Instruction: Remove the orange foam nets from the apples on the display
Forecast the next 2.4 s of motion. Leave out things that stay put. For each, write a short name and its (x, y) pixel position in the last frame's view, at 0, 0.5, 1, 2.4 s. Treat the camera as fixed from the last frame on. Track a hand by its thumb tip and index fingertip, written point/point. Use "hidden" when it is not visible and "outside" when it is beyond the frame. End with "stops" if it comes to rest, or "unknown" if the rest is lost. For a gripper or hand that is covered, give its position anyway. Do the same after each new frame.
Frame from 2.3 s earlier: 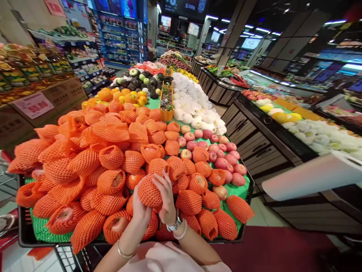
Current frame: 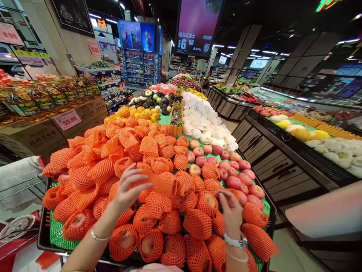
orange foam net: (161, 184) (169, 208) (170, 211) (165, 208)
left hand: (147, 186)/(146, 186) (161, 199)/(153, 186) (151, 202)/(153, 201) (156, 218)/(156, 202)
right hand: (220, 193)/(218, 192) (190, 224)/(181, 207) (184, 208)/(185, 204) (175, 219)/(175, 203)

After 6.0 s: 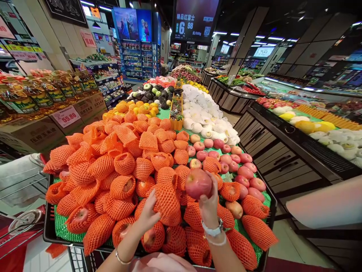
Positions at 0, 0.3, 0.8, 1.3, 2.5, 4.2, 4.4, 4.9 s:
orange foam net: (167, 201) (165, 202) (167, 200) (166, 199) (169, 201) (160, 198) (167, 196) (179, 191)
red apple: (198, 184) (183, 191) (178, 199) (171, 196) (169, 200) (159, 199) (166, 196) (178, 191)
left hand: (165, 207)/(165, 195) (166, 210)/(163, 193) (167, 218)/(167, 194) (173, 212)/(161, 187) (172, 211)/(160, 190) unknown
right hand: (201, 193)/(205, 174) (180, 206)/(188, 180) (177, 219)/(178, 186) (161, 217)/(176, 180) (185, 185)/(180, 177) (189, 191)/(179, 186) (182, 206)/(175, 184) (188, 200)/(181, 186)

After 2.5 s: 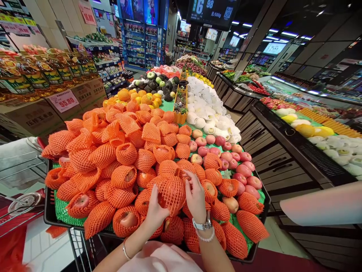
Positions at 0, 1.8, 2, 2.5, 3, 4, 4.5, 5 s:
orange foam net: (170, 193) (163, 190) (169, 188) (180, 184) (170, 186) (181, 195) (167, 202) (166, 200)
red apple: (171, 193) (162, 191) (169, 188) (180, 184) (170, 186) (181, 195) (167, 202) (166, 200)
right hand: (188, 179)/(182, 171) (192, 184)/(182, 179) (184, 199)/(177, 177) (189, 193)/(182, 180) (166, 200)/(177, 178) (198, 193)/(192, 177) (179, 200)/(176, 200) (178, 195)/(171, 182)

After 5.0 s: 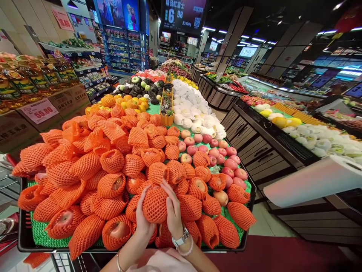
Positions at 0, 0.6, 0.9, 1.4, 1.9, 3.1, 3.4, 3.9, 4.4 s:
orange foam net: (156, 204) (175, 203) (216, 205) (210, 210) stops
red apple: (156, 204) (175, 203) (216, 205) (210, 210) stops
orange foam net: (112, 130) (112, 130) (112, 130) (112, 130) (112, 130) (162, 192) (163, 198) (166, 207) (166, 210)
left hand: (145, 195)/(149, 189) (150, 191)/(164, 183) (149, 189)/(157, 183) (87, 181)/(88, 177) (97, 156)/(103, 154) (148, 198)/(152, 192) (147, 201)/(154, 199) (155, 213)/(159, 216) (150, 214)/(154, 201)
right hand: (168, 197)/(161, 185) (171, 219)/(180, 188) (211, 212)/(219, 197) (212, 211)/(214, 198) (209, 201)/(208, 192) (178, 197)/(180, 196) (169, 205)/(169, 195) (171, 211)/(171, 196) (174, 210)/(174, 199)

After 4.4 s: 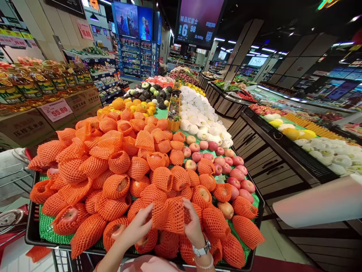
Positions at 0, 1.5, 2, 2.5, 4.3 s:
orange foam net: (169, 215) (155, 210) (149, 210) (142, 211) (158, 202)
red-yellow apple: (191, 165) (191, 165) (191, 165) (189, 164) (172, 190)
right hand: (177, 216)/(177, 205) (149, 234)/(162, 199) (176, 207)/(169, 199) (186, 162)/(189, 159) (177, 192)/(176, 179)

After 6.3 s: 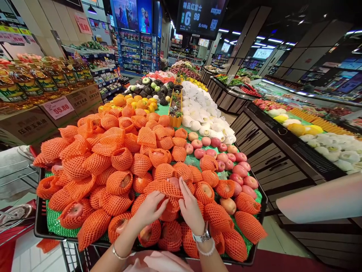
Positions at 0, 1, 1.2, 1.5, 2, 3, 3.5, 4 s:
orange foam net: (168, 193) (174, 194) (175, 200) (175, 199) (175, 199) (177, 194) (180, 192) (174, 195)
red-yellow apple: (173, 187) (176, 190) (176, 192) (176, 193) (175, 198) (177, 194) (180, 192) (174, 195)
left hand: (166, 199)/(165, 207) (166, 186)/(167, 188) (168, 187)/(165, 192) (166, 181)/(165, 187) (167, 181)/(168, 182) (163, 187)/(168, 187) (159, 189)/(166, 187) (175, 208)/(167, 177)
right hand: (182, 199)/(178, 177) (184, 195)/(182, 183) (186, 196)/(183, 184) (185, 196)/(182, 185) (187, 200)/(183, 193) (182, 199)/(178, 198) (185, 197)/(178, 189) (177, 201)/(176, 191)

